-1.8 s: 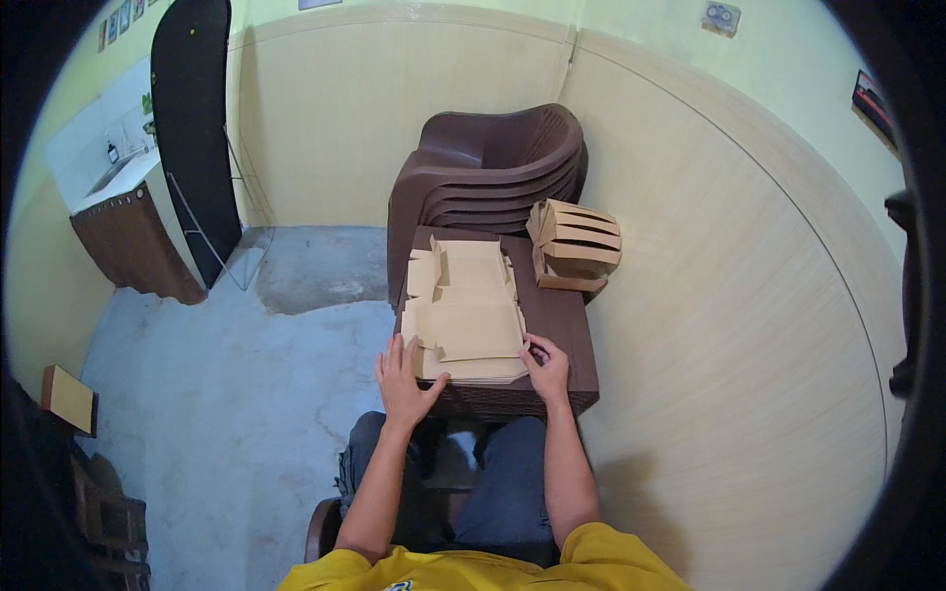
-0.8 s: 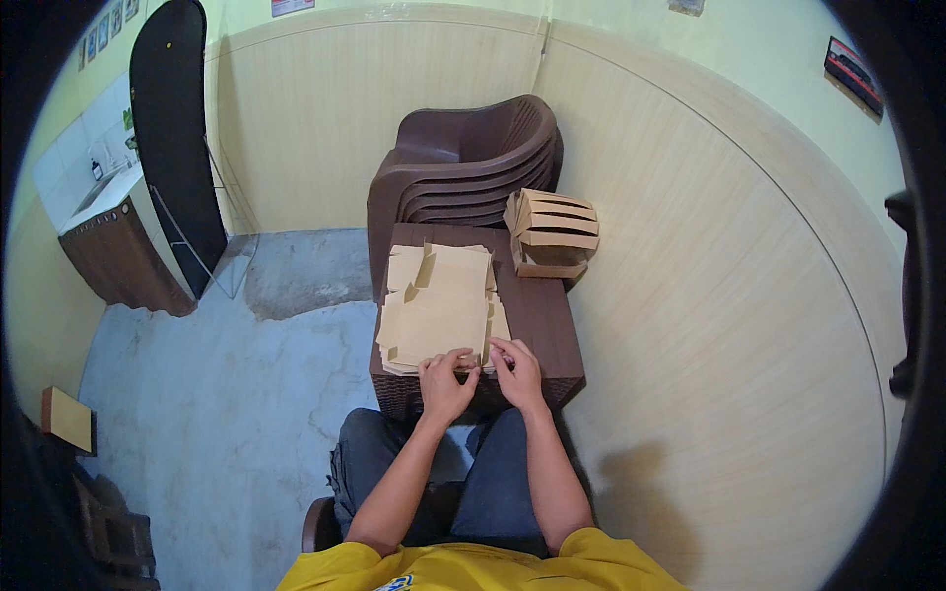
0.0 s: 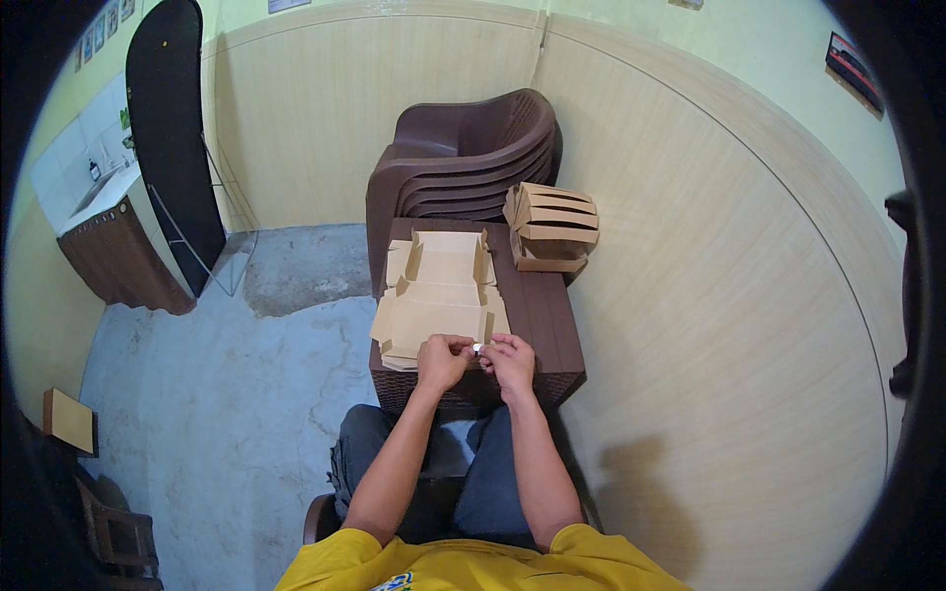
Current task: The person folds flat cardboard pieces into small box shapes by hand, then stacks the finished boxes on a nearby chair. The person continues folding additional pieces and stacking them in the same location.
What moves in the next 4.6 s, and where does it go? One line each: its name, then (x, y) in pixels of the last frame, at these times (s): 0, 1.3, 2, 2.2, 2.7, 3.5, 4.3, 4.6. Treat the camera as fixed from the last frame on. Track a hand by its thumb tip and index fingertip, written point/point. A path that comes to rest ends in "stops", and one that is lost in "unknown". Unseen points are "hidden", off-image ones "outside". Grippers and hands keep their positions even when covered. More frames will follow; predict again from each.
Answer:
flat brown cardboard box blank: (439, 297) (418, 308) stops
left hand: (471, 351)/(468, 342) (464, 348)/(466, 342) (466, 343)/(471, 339) (466, 339)/(470, 329) (467, 343)/(463, 328) (464, 343)/(459, 337) (462, 340)/(450, 334) (462, 343)/(445, 333)

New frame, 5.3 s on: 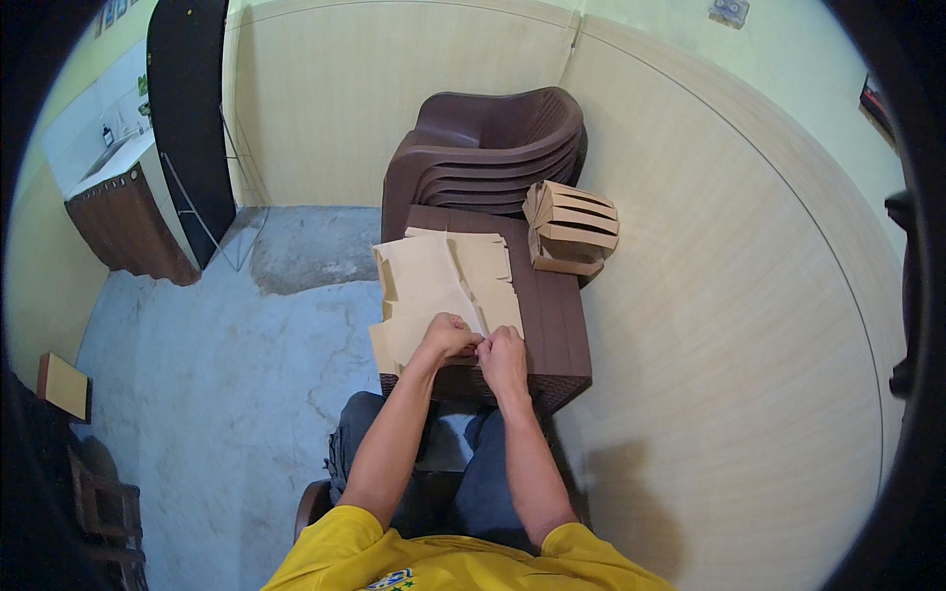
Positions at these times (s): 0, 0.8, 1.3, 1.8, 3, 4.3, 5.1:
left hand: (482, 338)/(465, 331) (478, 342)/(462, 339) (480, 342)/(468, 335) (461, 329)/(465, 316) (445, 367)/(435, 358) (452, 370)/(445, 364) (454, 368)/(444, 362)
right hand: (484, 343)/(492, 338) (494, 338)/(494, 337) (495, 339)/(496, 331) (492, 335)/(496, 329) (460, 371)/(456, 362) (465, 369)/(461, 357) (467, 368)/(467, 364)

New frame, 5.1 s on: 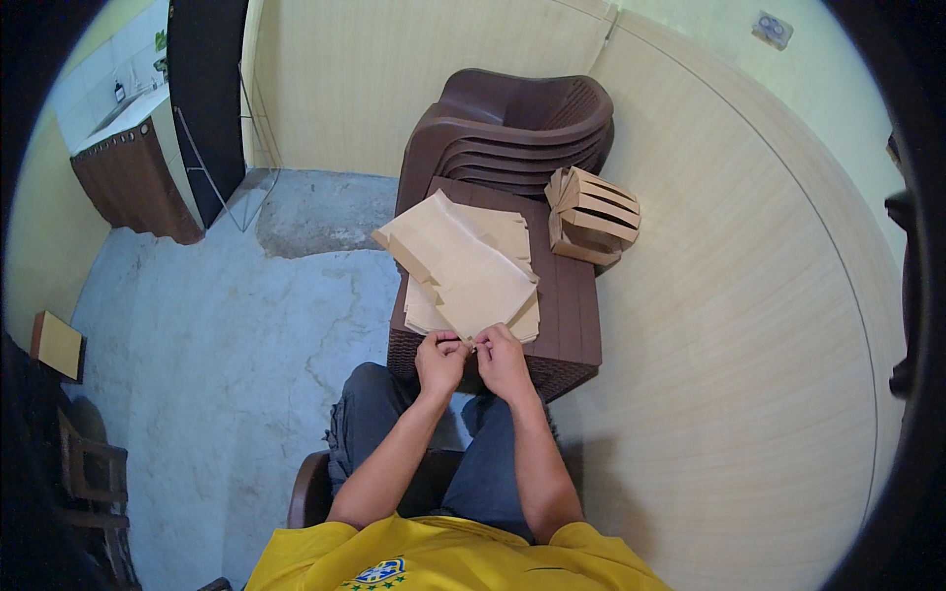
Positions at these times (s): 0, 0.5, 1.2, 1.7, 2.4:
flat brown cardboard box blank: (457, 264) (458, 262) (451, 259) (513, 268) (536, 335)
right hand: (480, 345)/(480, 341) (482, 344)/(479, 339) (489, 339)/(482, 332) (472, 344)/(476, 329) (461, 338)/(479, 328)

